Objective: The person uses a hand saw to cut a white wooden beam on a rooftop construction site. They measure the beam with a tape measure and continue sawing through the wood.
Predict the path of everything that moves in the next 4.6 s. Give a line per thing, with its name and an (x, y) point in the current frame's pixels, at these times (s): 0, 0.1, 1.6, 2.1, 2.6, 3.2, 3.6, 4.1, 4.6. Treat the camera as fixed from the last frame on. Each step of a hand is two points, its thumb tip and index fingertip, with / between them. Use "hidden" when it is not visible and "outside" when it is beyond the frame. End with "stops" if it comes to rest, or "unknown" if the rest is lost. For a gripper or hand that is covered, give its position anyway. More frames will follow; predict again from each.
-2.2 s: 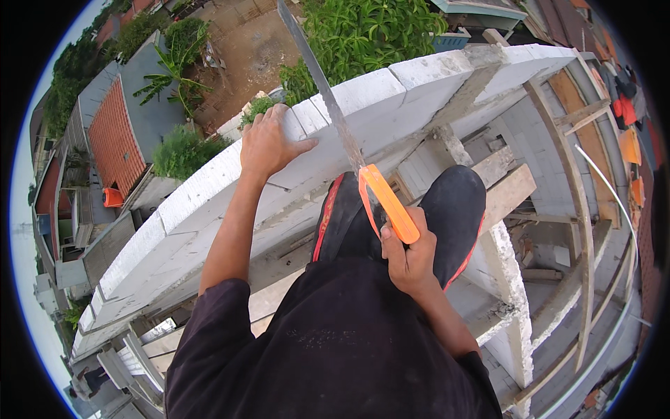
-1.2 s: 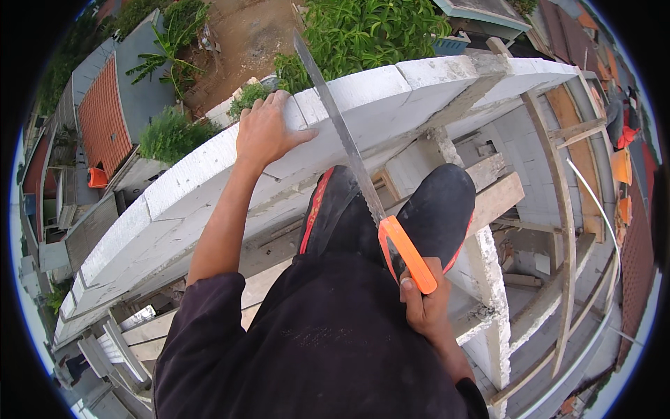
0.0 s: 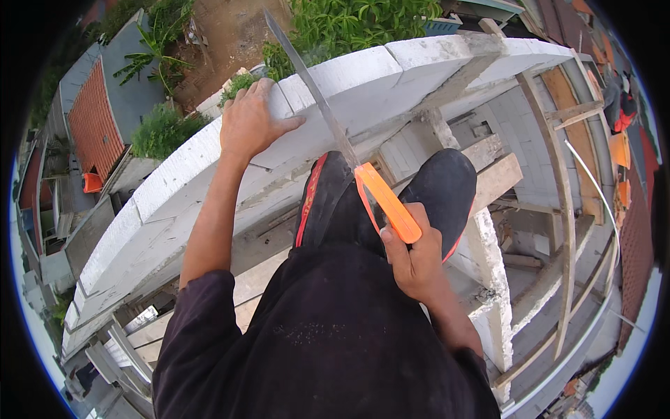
hand saw with orange handle: (349, 153) (358, 171) (363, 173) (348, 141) (346, 133) (371, 191) (360, 175) (378, 200) (375, 191)
right hand: (376, 221)/(384, 201) (390, 253)/(396, 231) (389, 243)/(401, 227) (384, 221)/(392, 209) (379, 208)/(389, 200) (395, 261)/(404, 245) (390, 253)/(401, 236) (399, 268)/(408, 250) (401, 256)/(410, 238)

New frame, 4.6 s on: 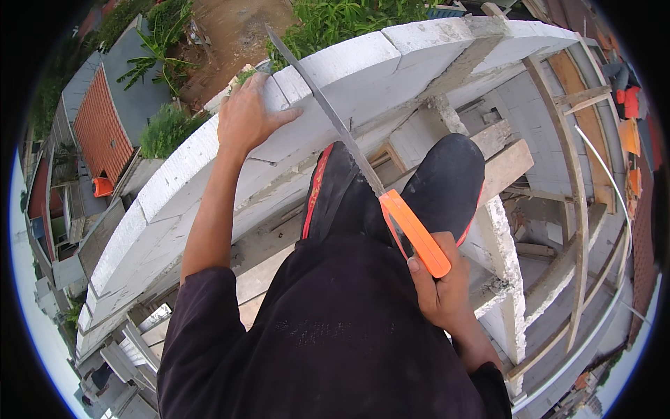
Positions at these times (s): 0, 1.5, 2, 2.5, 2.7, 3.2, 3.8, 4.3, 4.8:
hand saw with orange handle: (373, 180) (364, 162) (337, 127) (334, 120) (366, 165) (377, 181) (340, 124) (344, 134) (352, 157)
right hand: (403, 248)/(413, 228) (410, 246)/(408, 215) (399, 216)/(392, 193) (390, 201)/(388, 187) (411, 257)/(415, 227) (415, 260)/(414, 236) (371, 205)/(381, 181) (375, 220)/(384, 198) (387, 240)/(394, 215)

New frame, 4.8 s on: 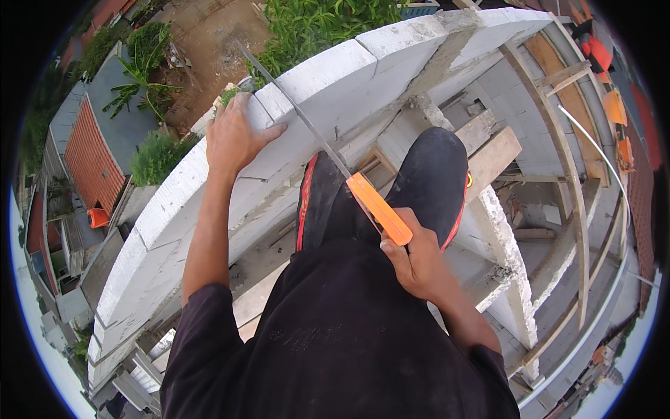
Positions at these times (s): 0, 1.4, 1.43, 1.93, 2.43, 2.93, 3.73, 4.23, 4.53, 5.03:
hand saw with orange handle: (340, 166) (368, 197) (363, 189) (336, 154) (325, 141) (323, 142) (324, 143) (374, 159) (371, 153) (350, 149)
left hand: (280, 127)/(244, 94) (283, 129)/(247, 95) (284, 129)/(248, 94) (285, 129)/(251, 98) (284, 127)/(250, 95) (281, 128)/(246, 98) (283, 129)/(249, 97) (279, 128)/(246, 97) (279, 127)/(248, 95) (261, 143)/(233, 107)
right hand: (383, 242)/(387, 218) (402, 265)/(406, 240) (400, 261)/(404, 237) (375, 219)/(382, 203) (364, 202)/(372, 188) (357, 207)/(367, 187) (365, 204)/(371, 190) (420, 264)/(422, 226) (412, 250)/(412, 222) (394, 245)/(397, 205)

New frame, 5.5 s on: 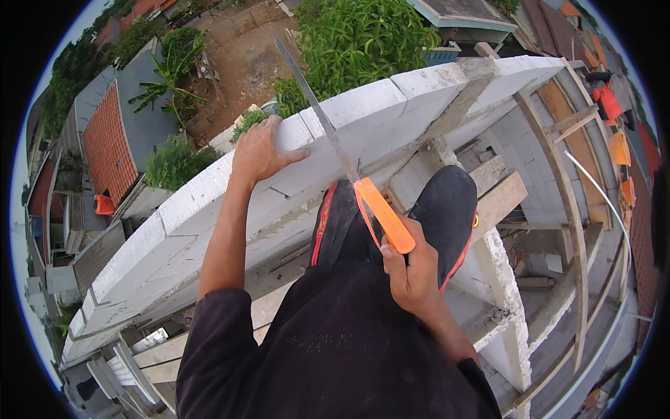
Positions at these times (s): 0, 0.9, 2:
hand saw with orange handle: (350, 170) (341, 181) (344, 186)
right hand: (380, 247)/(388, 220) (363, 250)/(375, 223) (375, 255)/(383, 228)

